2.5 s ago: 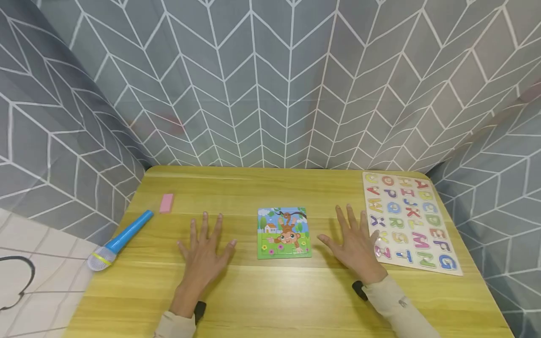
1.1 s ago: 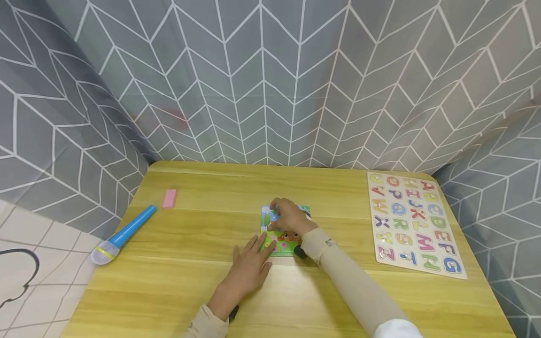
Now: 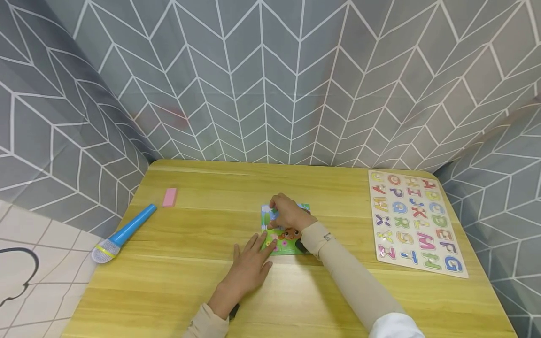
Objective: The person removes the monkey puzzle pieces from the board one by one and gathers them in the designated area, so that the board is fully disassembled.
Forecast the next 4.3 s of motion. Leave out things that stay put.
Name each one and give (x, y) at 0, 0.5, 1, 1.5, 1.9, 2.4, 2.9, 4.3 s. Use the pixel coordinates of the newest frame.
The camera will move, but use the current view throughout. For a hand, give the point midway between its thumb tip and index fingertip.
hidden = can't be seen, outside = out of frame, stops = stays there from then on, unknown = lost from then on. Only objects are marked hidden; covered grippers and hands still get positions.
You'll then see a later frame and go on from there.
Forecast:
puzzle piece with sky and leaves: (270, 212) (270, 213) (273, 212) (275, 208) (302, 206) (318, 213) stops
right hand: (266, 218) (266, 218) (267, 216) (267, 211) (297, 204) (314, 210) (313, 207) (288, 231)

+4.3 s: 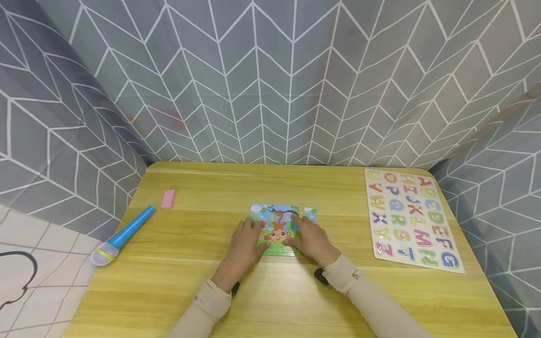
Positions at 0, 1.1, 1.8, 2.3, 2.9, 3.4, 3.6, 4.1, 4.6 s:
left hand: (265, 236) (272, 219) (273, 218) (273, 218) (273, 219) (273, 219) (270, 220) (260, 230) (260, 230)
right hand: (285, 230) (285, 229) (285, 232) (285, 230) (281, 229) (277, 219) stops

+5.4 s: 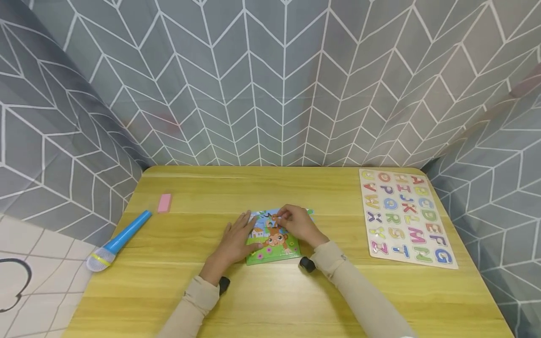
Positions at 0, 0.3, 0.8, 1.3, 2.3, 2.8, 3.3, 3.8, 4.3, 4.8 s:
puzzle piece with monkey tail: (270, 221) (284, 219) (316, 213) (324, 217) stops
right hand: (274, 220) (288, 217) (324, 214) (331, 220) (330, 219) (316, 215) (288, 218) (276, 227) (275, 229) (274, 232)

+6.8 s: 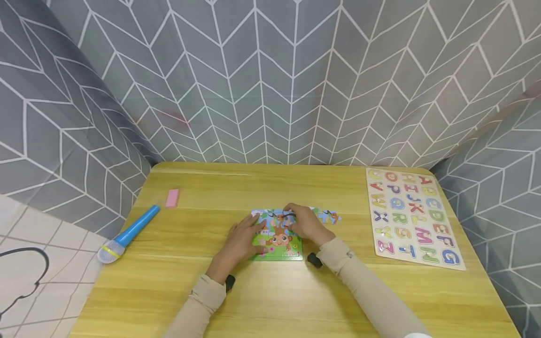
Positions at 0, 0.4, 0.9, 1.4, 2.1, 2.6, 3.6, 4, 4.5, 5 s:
puzzle piece with tree branch: (288, 219) (289, 219) (299, 218) (312, 226) (351, 219) stops
right hand: (282, 220) (283, 216) (297, 213) (309, 222) (350, 213) (352, 213) (348, 214) (307, 222) (271, 239) (267, 241)

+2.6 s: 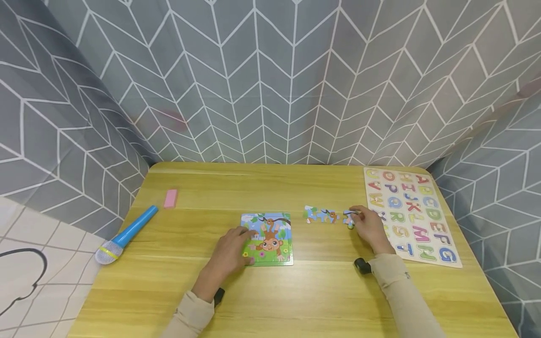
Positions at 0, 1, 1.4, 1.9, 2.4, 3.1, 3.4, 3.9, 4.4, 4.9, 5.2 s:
right hand: (350, 212) (347, 213) (306, 221) (270, 239) (266, 241) (266, 240) (267, 240) (266, 241) (261, 240) stops

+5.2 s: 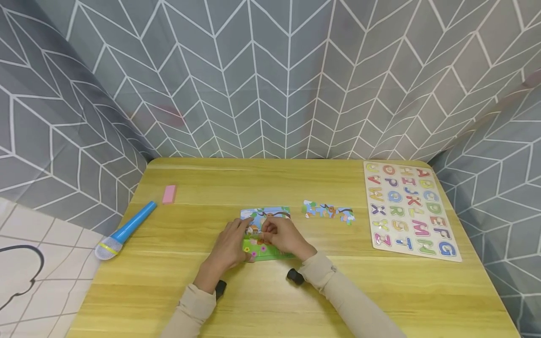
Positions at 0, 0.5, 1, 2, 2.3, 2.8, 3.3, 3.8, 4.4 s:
puzzle piece with house: (254, 231) (284, 223) (304, 227) (305, 225) (307, 224) stops
left hand: (252, 240) (251, 243) (247, 243) (259, 236) (260, 237) (262, 236) (261, 236) (262, 234) (261, 228)
right hand: (260, 236) (287, 229) (312, 229) (311, 228) (288, 229) (273, 232) stops

